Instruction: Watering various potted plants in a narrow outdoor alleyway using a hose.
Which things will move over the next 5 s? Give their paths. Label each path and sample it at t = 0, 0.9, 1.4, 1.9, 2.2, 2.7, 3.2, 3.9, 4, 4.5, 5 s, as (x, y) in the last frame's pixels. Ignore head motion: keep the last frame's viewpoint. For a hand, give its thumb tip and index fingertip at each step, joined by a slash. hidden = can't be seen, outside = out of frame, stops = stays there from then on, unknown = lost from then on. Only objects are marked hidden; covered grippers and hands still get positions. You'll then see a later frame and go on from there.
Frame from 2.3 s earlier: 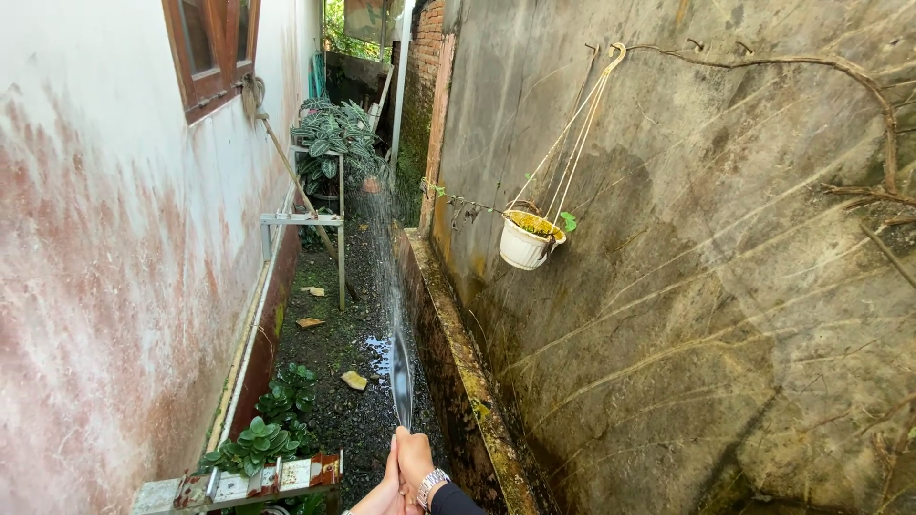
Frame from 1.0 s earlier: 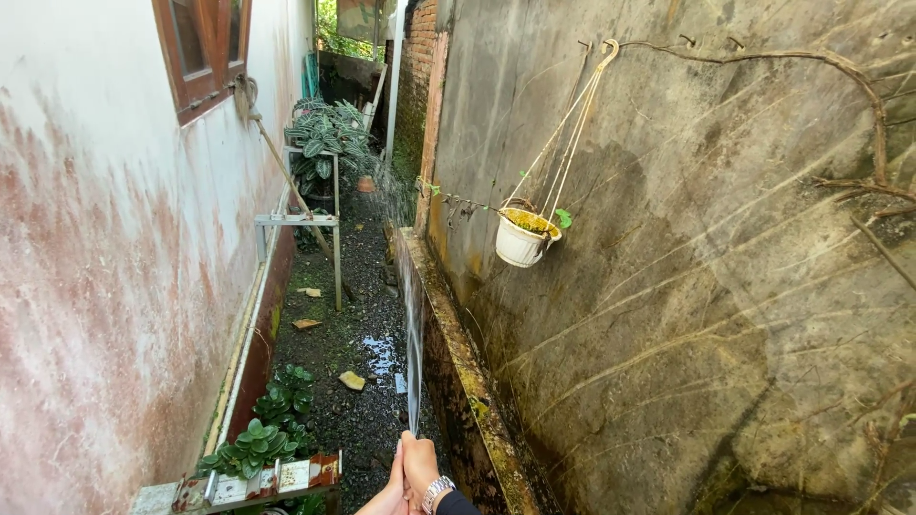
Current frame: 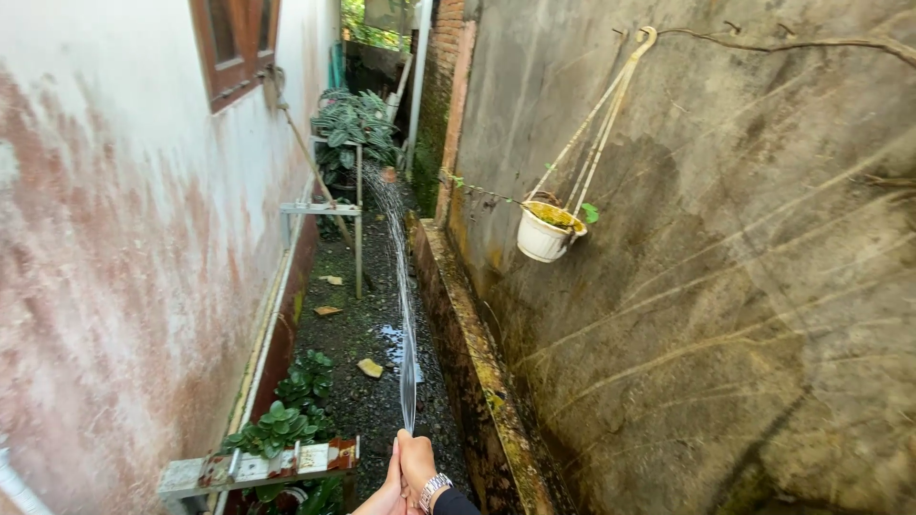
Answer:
orange garden hose: (404, 465) (450, 469) (454, 471) (455, 471) (455, 471) (457, 479) (454, 477) (443, 477) (424, 480) (356, 484) (327, 444)
left hand: (394, 446)/(424, 455) (444, 446)/(471, 479) (451, 449)/(473, 487) (452, 449)/(467, 492) (450, 449)/(477, 486) (450, 459)/(469, 464) (449, 452)/(473, 466) (435, 455)/(459, 466) (419, 454)/(439, 461) (357, 462)/(385, 486) (320, 418)/(350, 442)
right hand: (402, 429)/(398, 453) (452, 435)/(446, 458) (459, 436)/(451, 458) (459, 436)/(451, 459) (460, 437)/(452, 459) (460, 445)/(452, 466) (459, 442)/(450, 465) (446, 441)/(438, 464) (429, 442)/(422, 466) (366, 446)/(359, 468) (326, 408)/(322, 431)

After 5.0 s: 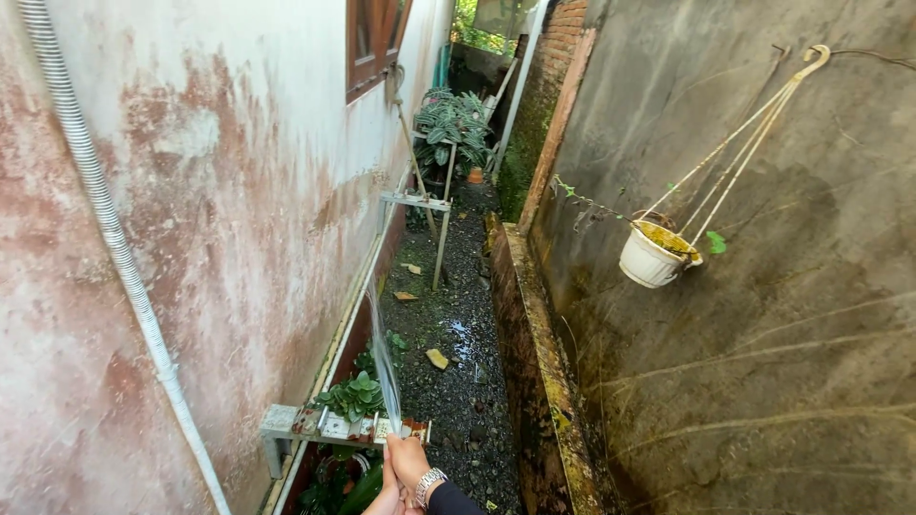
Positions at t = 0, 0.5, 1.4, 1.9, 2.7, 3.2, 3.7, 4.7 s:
orange garden hose: (395, 469) (393, 464) (370, 439) (375, 433) (376, 443) (379, 451) (382, 454) (393, 459)
left hand: (385, 441)/(417, 466) (380, 435)/(414, 449) (365, 444)/(360, 447) (372, 423)/(367, 425) (379, 444)/(367, 447) (370, 447)/(366, 443) (375, 430)/(389, 424) (384, 437)/(410, 453)
right hand: (390, 432)/(388, 455) (384, 433)/(385, 457) (365, 426)/(365, 440) (371, 423)/(372, 435) (371, 423)/(370, 441) (372, 430)/(375, 447) (378, 430)/(378, 448) (383, 428)/(386, 452)

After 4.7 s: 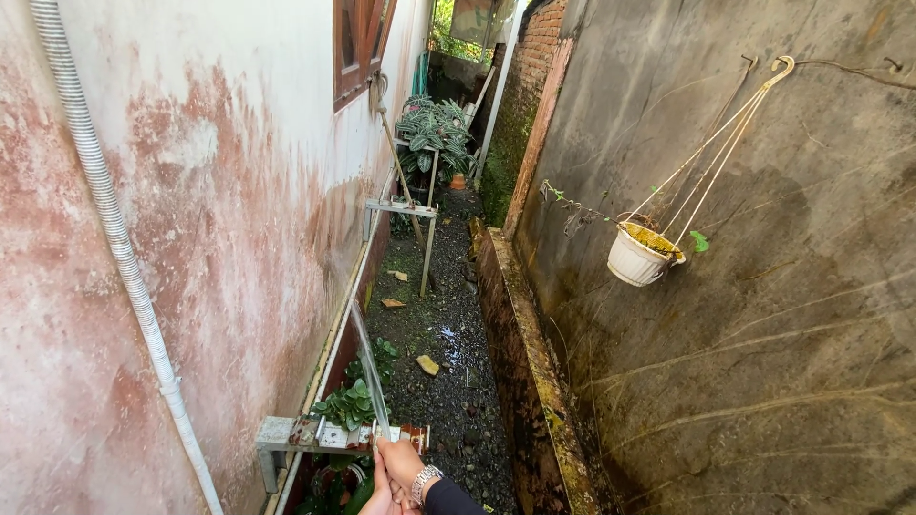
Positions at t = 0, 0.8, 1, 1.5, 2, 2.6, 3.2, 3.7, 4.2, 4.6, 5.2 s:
orange garden hose: (386, 472) (397, 471) (399, 471) (393, 455) (389, 435) (387, 425) (387, 430) (389, 442) (389, 476) (416, 495) (443, 487)
left hand: (380, 449)/(404, 468) (390, 451)/(419, 468) (390, 445)/(419, 453) (383, 432)/(413, 464) (375, 394)/(402, 440) (372, 382)/(403, 411) (376, 394)/(405, 428) (380, 406)/(404, 449) (386, 439)/(408, 486) (414, 463)/(441, 509) (434, 456)/(469, 488)
right hand: (380, 439)/(381, 464) (393, 439)/(392, 464) (396, 440)/(396, 464) (387, 417)/(385, 443) (379, 384)/(378, 408) (376, 376)/(376, 396) (378, 387)/(377, 406) (384, 395)/(382, 417) (391, 427)/(381, 448) (415, 452)/(409, 472) (436, 442)/(432, 463)

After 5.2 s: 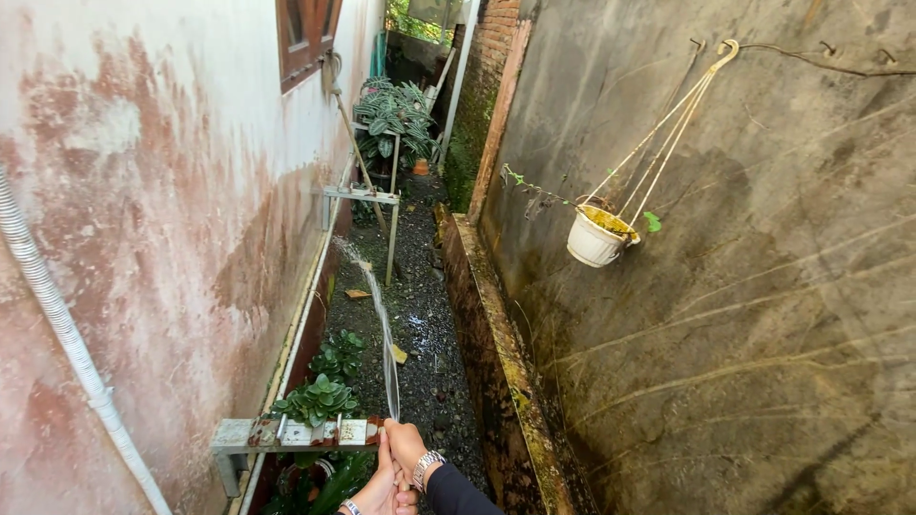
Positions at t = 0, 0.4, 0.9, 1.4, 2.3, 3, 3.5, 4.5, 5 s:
orange garden hose: (395, 463) (406, 465) (403, 467) (404, 468) (401, 480) (429, 483) (449, 478) (425, 451) (423, 445)
left hand: (386, 434)/(422, 463) (394, 435)/(433, 462) (392, 438)/(432, 462) (390, 438)/(430, 462) (387, 451)/(428, 473) (420, 450)/(453, 484) (441, 445)/(474, 480) unknown
right hand: (388, 419)/(383, 439) (398, 423)/(394, 442) (394, 425)/(391, 444) (393, 422)/(389, 443) (389, 443)/(387, 461) (421, 444)/(421, 460) (441, 437)/(442, 452) (423, 419)/(420, 439) (418, 437)/(418, 445)

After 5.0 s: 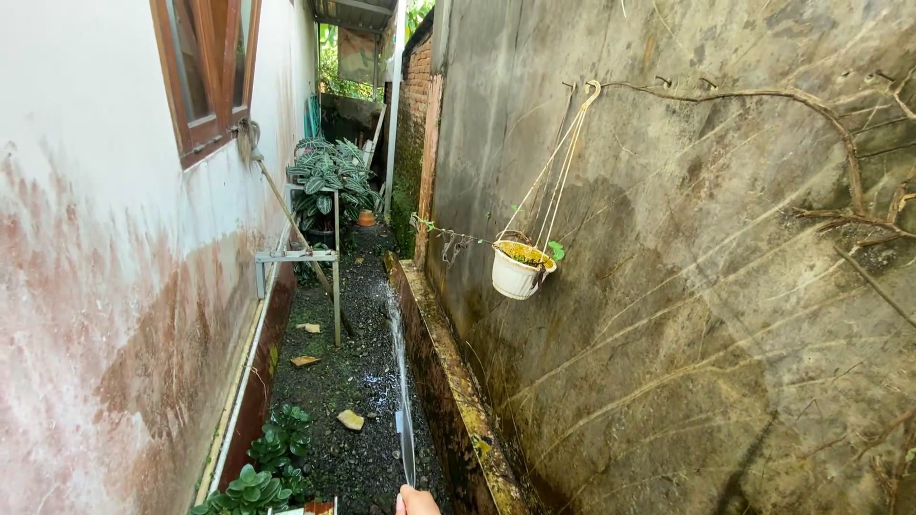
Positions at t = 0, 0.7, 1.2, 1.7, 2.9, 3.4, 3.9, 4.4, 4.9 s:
orange garden hose: (405, 501) outside (459, 510) (457, 513) (441, 513) stops
right hand: (400, 492)/(400, 501) (423, 483)/(422, 505) (456, 471)/(454, 496) (454, 476)/(451, 497) (436, 475)/(436, 498) stops

